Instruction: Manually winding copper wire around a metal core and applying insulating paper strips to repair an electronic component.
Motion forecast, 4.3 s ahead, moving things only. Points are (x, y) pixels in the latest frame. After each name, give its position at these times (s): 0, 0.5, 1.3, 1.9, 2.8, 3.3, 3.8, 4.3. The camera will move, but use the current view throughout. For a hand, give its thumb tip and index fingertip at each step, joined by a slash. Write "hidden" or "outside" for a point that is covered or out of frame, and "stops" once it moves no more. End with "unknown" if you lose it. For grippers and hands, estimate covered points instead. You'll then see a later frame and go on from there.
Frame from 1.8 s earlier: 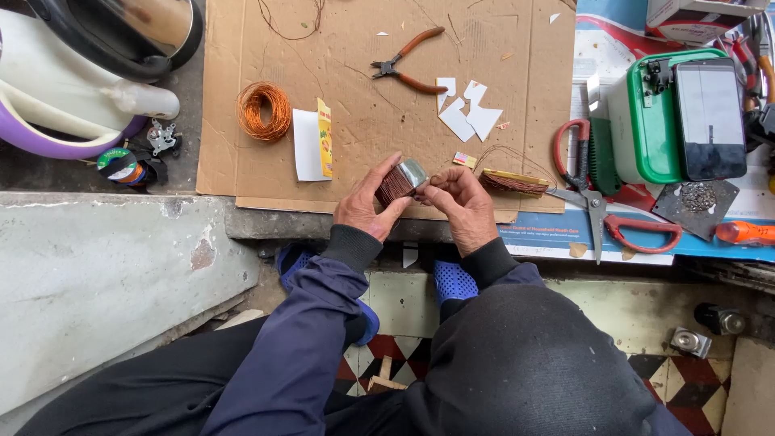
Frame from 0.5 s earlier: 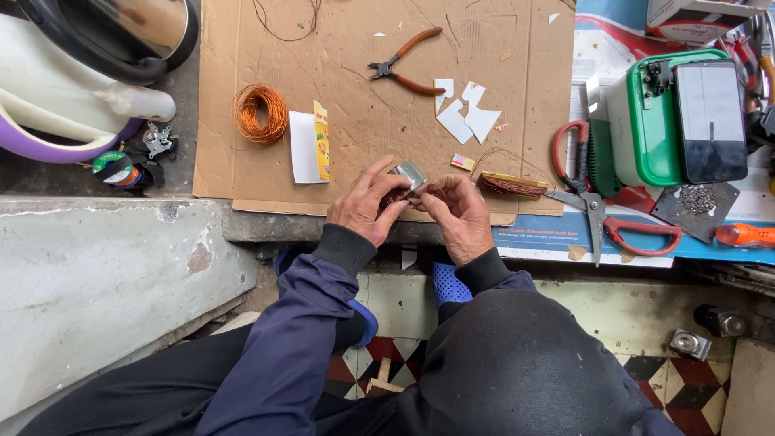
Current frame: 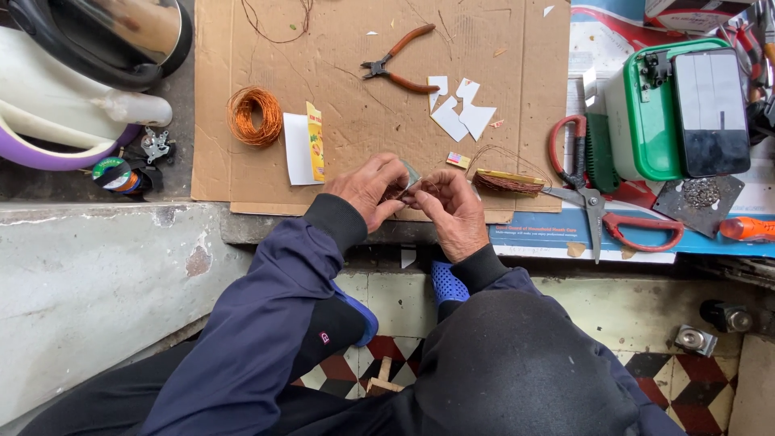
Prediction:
left hand: (400, 206)/(401, 186) (401, 206)/(400, 191) (406, 206)/(382, 171) stops
right hand: (419, 194)/(426, 181) (417, 191)/(421, 179) (420, 192)/(419, 190) (409, 194)/(412, 196) (419, 191)/(418, 190) (420, 198)/(424, 196) (422, 201)/(416, 207) (425, 192)/(422, 202)

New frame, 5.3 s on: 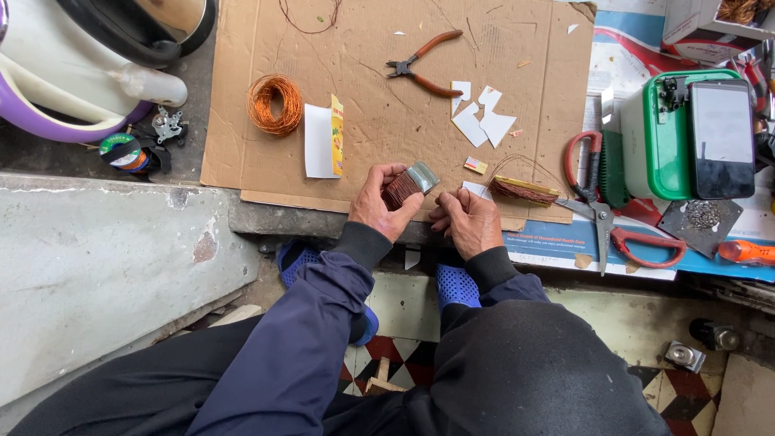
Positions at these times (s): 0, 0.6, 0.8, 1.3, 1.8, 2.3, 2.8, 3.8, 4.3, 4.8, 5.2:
left hand: (421, 197)/(402, 171) (425, 195)/(403, 172) (427, 198)/(405, 169) (423, 202)/(403, 172) (423, 202)/(402, 176) (423, 204)/(403, 176) (421, 208)/(407, 177) (429, 206)/(420, 167) stops
right hand: (444, 196)/(439, 206) (443, 202)/(439, 213) (442, 205)/(441, 218) (445, 202)/(441, 214) (455, 196)/(447, 204) (451, 200)/(454, 231) (450, 217)/(454, 245) (412, 162)/(421, 168) (416, 141)/(425, 155) stops

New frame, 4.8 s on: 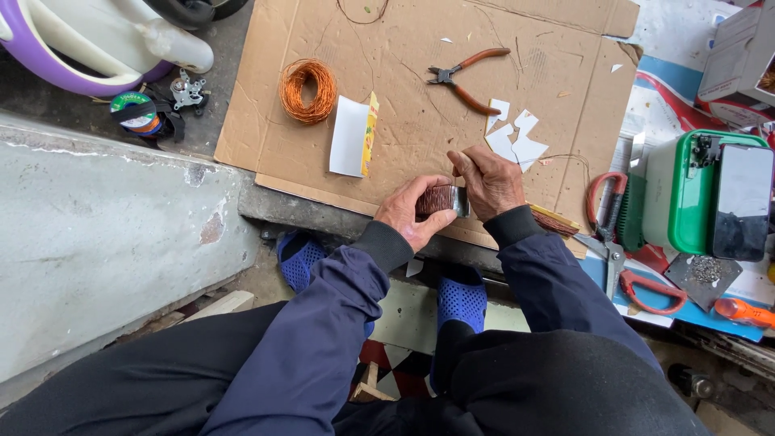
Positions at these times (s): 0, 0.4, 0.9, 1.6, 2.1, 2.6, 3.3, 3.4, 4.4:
flat yellow shuttle of dark copper wire: (553, 220) (553, 220) (553, 220) (553, 220) (553, 220) (553, 220) (545, 223) (541, 225) (586, 212)
right hand: (455, 152)/(459, 172) (453, 151)/(457, 172) (447, 164)/(456, 181) (703, 184)/(664, 195) (588, 251)/(616, 240) (550, 231)/(564, 188) (561, 213)/(545, 243) (558, 208)/(551, 236) (576, 197)/(600, 186)

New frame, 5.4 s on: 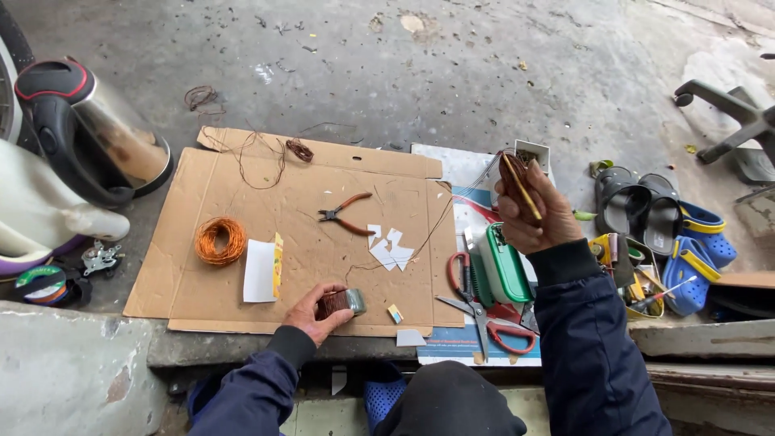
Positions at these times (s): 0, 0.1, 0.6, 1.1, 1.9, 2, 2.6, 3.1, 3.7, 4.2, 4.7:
flat yellow shuttle of dark copper wire: (521, 188) (538, 184) (592, 184) (750, 229) (373, 239) (372, 244) (378, 223) (421, 181) (506, 135) (451, 154) (452, 160)
right hand: (537, 162)/(501, 187) (550, 157)/(513, 183) (603, 151)/(563, 184) (762, 190)/(690, 230) (372, 231)/(375, 235) (370, 237)/(374, 241) (373, 214)/(379, 218) (416, 171)/(422, 175) (512, 121)/(511, 127) (463, 136)/(459, 151) (460, 145)/(447, 156)

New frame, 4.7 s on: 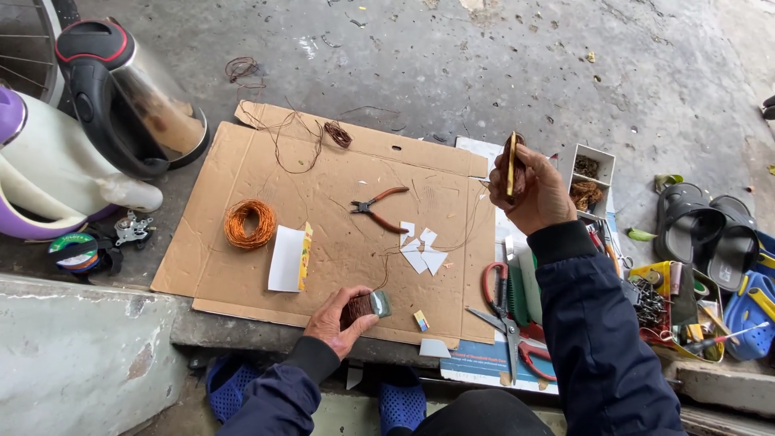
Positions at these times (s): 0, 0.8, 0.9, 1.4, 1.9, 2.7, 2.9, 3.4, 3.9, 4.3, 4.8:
flat yellow shuttle of dark copper wire: (512, 167) (623, 165) (630, 164) (616, 113) (413, 205) (389, 234) (422, 214) (540, 152) (398, 183) (354, 262) (364, 265)
right hand: (524, 150)/(506, 161) (620, 136)/(605, 152) (634, 136)/(612, 150) (651, 103)/(614, 80) (410, 187)/(419, 182) (391, 222)/(394, 218) (412, 226)/(423, 210) (556, 136)/(543, 145) (405, 167)/(417, 161) (346, 256)/(358, 252) (354, 261)/(366, 257)

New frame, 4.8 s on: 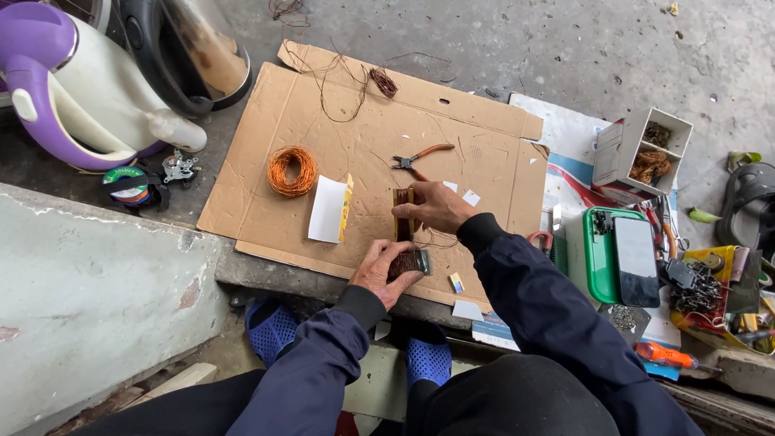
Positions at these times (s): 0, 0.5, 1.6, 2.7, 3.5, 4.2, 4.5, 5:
flat yellow shuttle of dark copper wire: (404, 214) (409, 227) (416, 281) (552, 284) (504, 239) stops
left hand: (420, 272)/(415, 249) (422, 270)/(416, 247) (429, 267)/(420, 242) (425, 268)/(413, 240) (426, 262)/(405, 239) stops
right hand: (395, 209)/(406, 207) (394, 233)/(396, 217) (402, 291)/(407, 285) (563, 311)/(558, 307) (432, 297)/(429, 278) (475, 274)/(474, 261) (417, 210)/(417, 222) (421, 279)/(429, 260)

